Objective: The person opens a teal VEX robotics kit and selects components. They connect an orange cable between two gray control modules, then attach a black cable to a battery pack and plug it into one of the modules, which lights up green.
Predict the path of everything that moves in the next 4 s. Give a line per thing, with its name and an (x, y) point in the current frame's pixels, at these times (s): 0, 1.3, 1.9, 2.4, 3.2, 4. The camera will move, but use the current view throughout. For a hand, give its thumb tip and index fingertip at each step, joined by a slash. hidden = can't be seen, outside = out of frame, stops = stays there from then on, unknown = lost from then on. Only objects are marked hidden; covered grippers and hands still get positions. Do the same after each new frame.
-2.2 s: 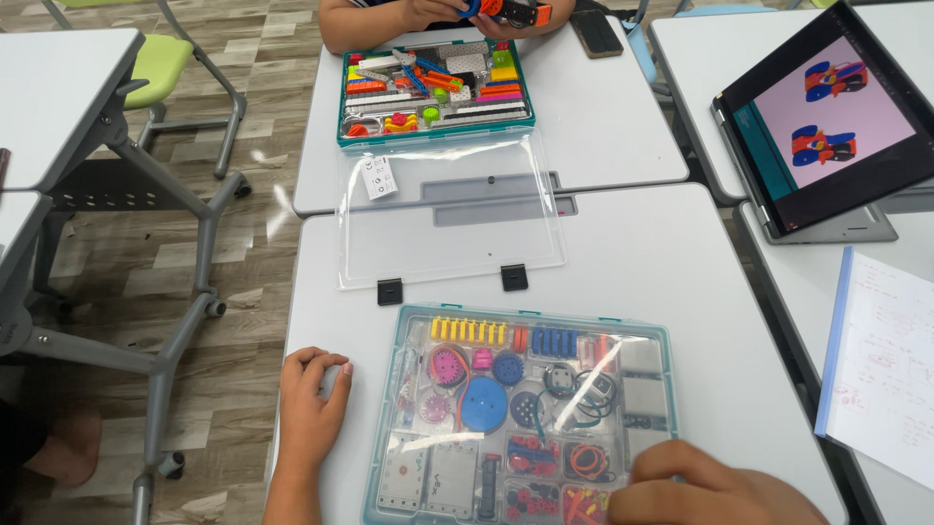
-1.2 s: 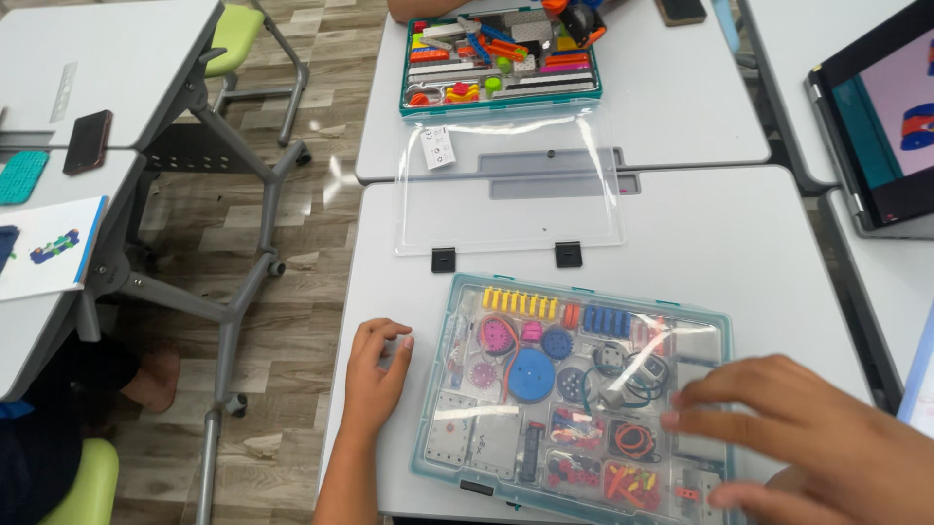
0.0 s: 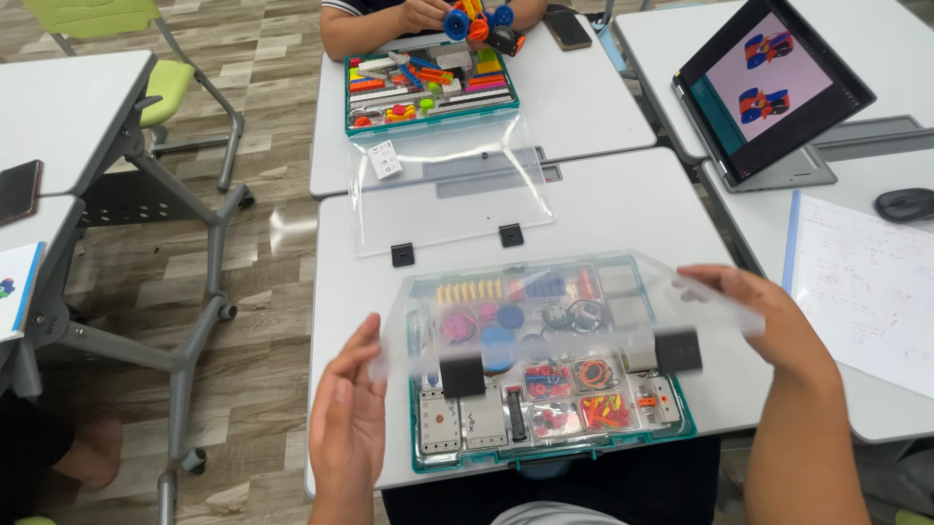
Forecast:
clear hinged lid of teal VEX kit: (558, 314) (482, 195) (488, 209) (481, 213) (467, 221) (471, 218)
left hand: (353, 381)/(376, 346) (393, 267)/(394, 273) (390, 271)/(391, 280) (383, 272)/(381, 281) (378, 276)/(370, 268) (383, 262)/(371, 243)
right hand: (719, 273)/(687, 273) (599, 233)/(599, 226) (595, 233)/(599, 223) (586, 238)/(592, 227) (557, 210)/(564, 196) (487, 137)/(489, 141)

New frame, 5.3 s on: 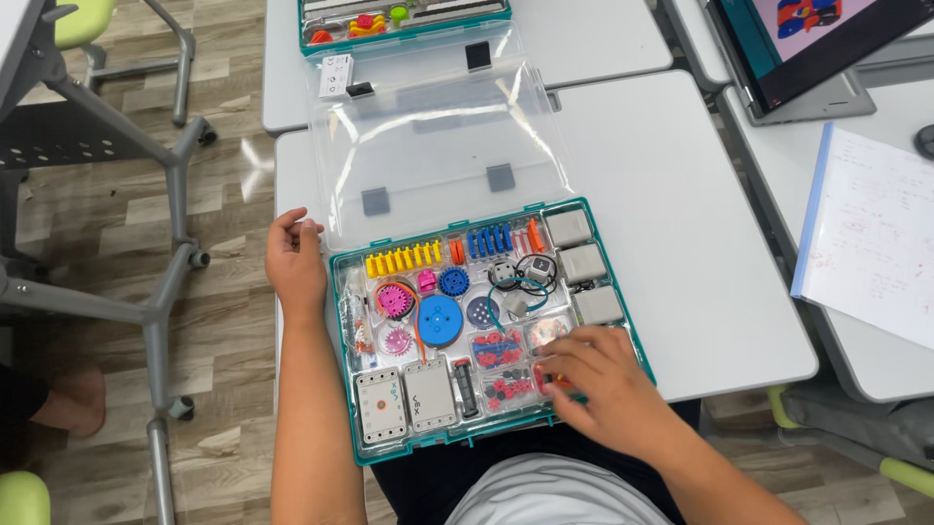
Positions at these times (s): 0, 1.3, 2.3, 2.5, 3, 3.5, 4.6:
small clear box of red and black parts: (509, 386) (498, 382) (518, 246) (515, 252) (513, 257) (543, 271) (538, 256)
left hand: (310, 224)/(306, 212) (294, 219)/(293, 211) (525, 263)/(519, 214) (519, 270)/(522, 229) (520, 268)/(520, 242) (531, 300)/(524, 218) (520, 264)/(525, 215)
right hand: (551, 394)/(547, 372) (504, 372)/(506, 355) (539, 259)/(541, 239) (535, 270)/(540, 255) (532, 274)/(535, 262) (565, 222)/(563, 212) (531, 281)/(516, 240)

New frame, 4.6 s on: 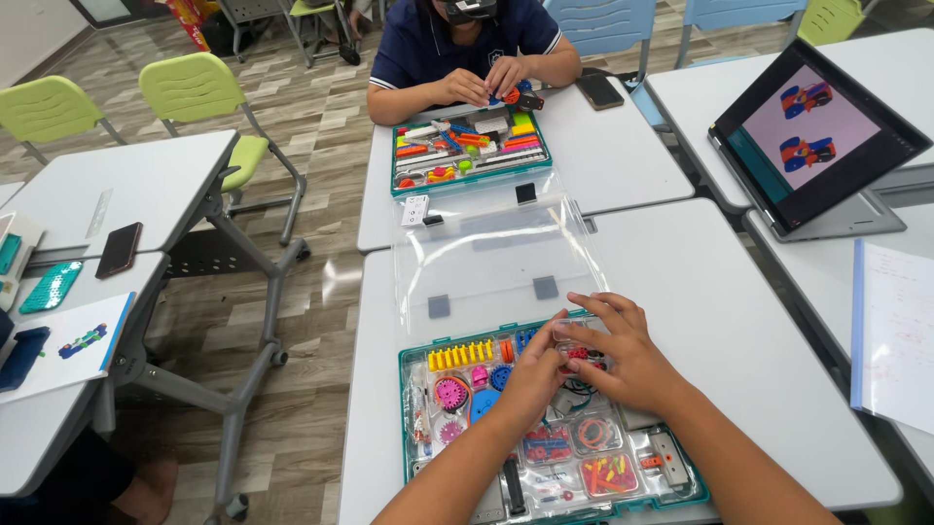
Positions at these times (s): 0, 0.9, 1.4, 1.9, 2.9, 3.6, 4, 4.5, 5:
clear hinged lid of teal VEX kit: (498, 267) (498, 267) (498, 267) (498, 267) (502, 259) (501, 233) (503, 240) (517, 265) (527, 289)
small clear box of red and black parts: (579, 350) (560, 346) (563, 346) (561, 489) stops
left hand: (562, 355)/(565, 311) (553, 341)/(556, 331) (553, 333)/(549, 309) (550, 329)/(544, 308) (399, 324)/(394, 318) (411, 331)/(394, 303) (411, 327)/(402, 316) (410, 324)/(406, 316) (408, 327)/(409, 319)
right hand: (572, 369)/(557, 332) (575, 362)/(568, 325) (570, 366)/(563, 328) (578, 510)/(565, 471) (618, 295)/(619, 280) (627, 295)/(628, 274) (624, 293)/(630, 284) (623, 294)/(628, 288) (623, 297)/(626, 291)

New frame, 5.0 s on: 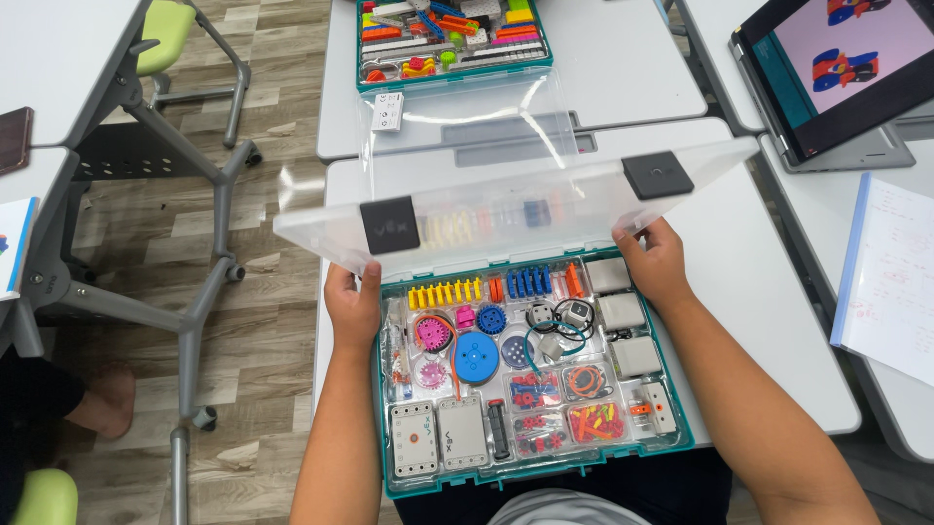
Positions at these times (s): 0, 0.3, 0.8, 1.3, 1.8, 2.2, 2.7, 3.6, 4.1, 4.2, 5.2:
clear hinged lid of teal VEX kit: (511, 222) (513, 235) (506, 202) (482, 166) (473, 190) stops
pink gear: (432, 334) (432, 334) (432, 334) (432, 334) (432, 334) (432, 334) (412, 333) (434, 274) (428, 285) (429, 286) (430, 327)
left hand: (375, 263)/(375, 253) (372, 266)/(378, 252) (372, 261)/(371, 254) (374, 254)/(368, 235) (375, 253)/(367, 237) (373, 251)/(363, 237) (372, 252)/(364, 238) (429, 325)/(417, 318) (420, 340)/(416, 327) (419, 337)/(415, 326) (413, 346)/(411, 338)
right hand: (614, 234)/(618, 227) (613, 236)/(615, 224) (623, 234)/(627, 219) (614, 232)/(618, 202) (605, 226)/(614, 195) (445, 338)/(429, 319) (433, 341)/(416, 321) (447, 275)/(446, 268) (441, 290)/(441, 283) (441, 291)/(441, 283) (443, 339)/(442, 330)

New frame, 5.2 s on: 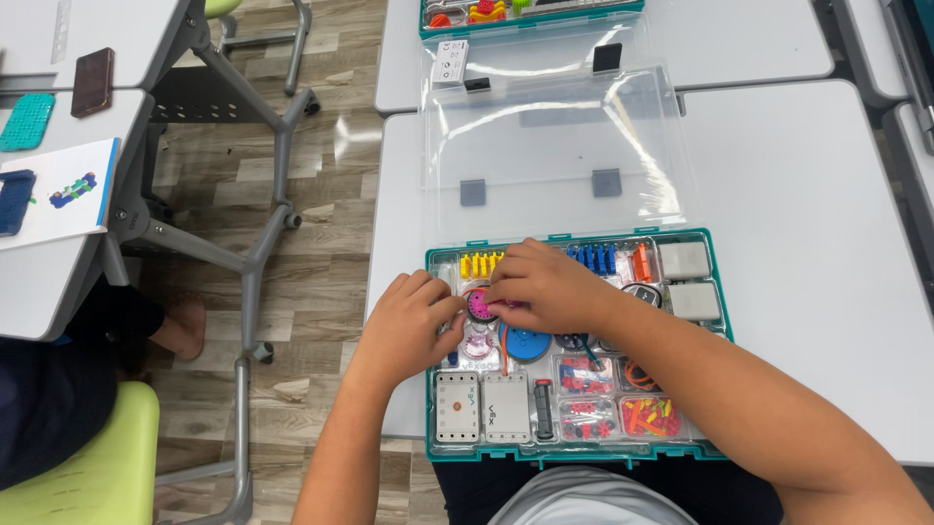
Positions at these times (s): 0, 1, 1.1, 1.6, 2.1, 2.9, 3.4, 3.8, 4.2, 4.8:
gray VEX battery module with orange cable: (506, 407) (506, 407) (506, 407) (518, 391) (525, 391) (471, 240) (501, 283) (627, 424) (852, 457) (855, 455)
left hand: (461, 319)/(460, 310) (464, 305)/(464, 288) (468, 310)/(468, 291) (506, 402)/(491, 356) (533, 423)/(519, 355) (472, 240)/(464, 199) (495, 300)/(494, 264) (629, 444)/(620, 402) (740, 439)/(724, 396) (754, 404)/(776, 391)
right hand: (492, 314)/(492, 305) (486, 306)/(494, 282) (489, 303)/(489, 278) (509, 303)/(507, 292) (535, 318)/(532, 302) (595, 246)/(592, 240) (692, 237)/(678, 233) outside outside outside

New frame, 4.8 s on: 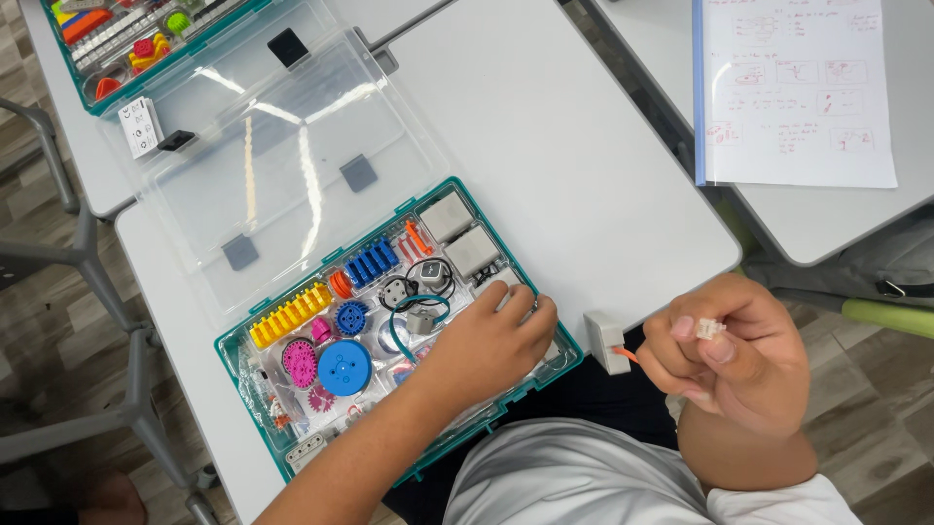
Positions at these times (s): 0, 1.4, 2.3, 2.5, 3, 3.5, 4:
gray VEX battery module with orange cable: (609, 343) (604, 345) (571, 324) (574, 322) (583, 322) (595, 324) (597, 311)
gray module with orange switch: (547, 350) (544, 361) (472, 394) (470, 397) (465, 383) (465, 384) (446, 358)
left hand: (524, 338)/(537, 317) (526, 368)/(556, 336) (449, 418)/(468, 378) (447, 425)/(459, 378) (437, 406)/(451, 361) (453, 430)/(458, 365) (441, 405)/(434, 352)
right hand: (720, 339)/(690, 332) (645, 283)/(626, 280) (507, 413)/(497, 395) (503, 416)/(492, 397) (502, 404)/(489, 380) (501, 385)/(489, 373) (513, 378)/(486, 326)

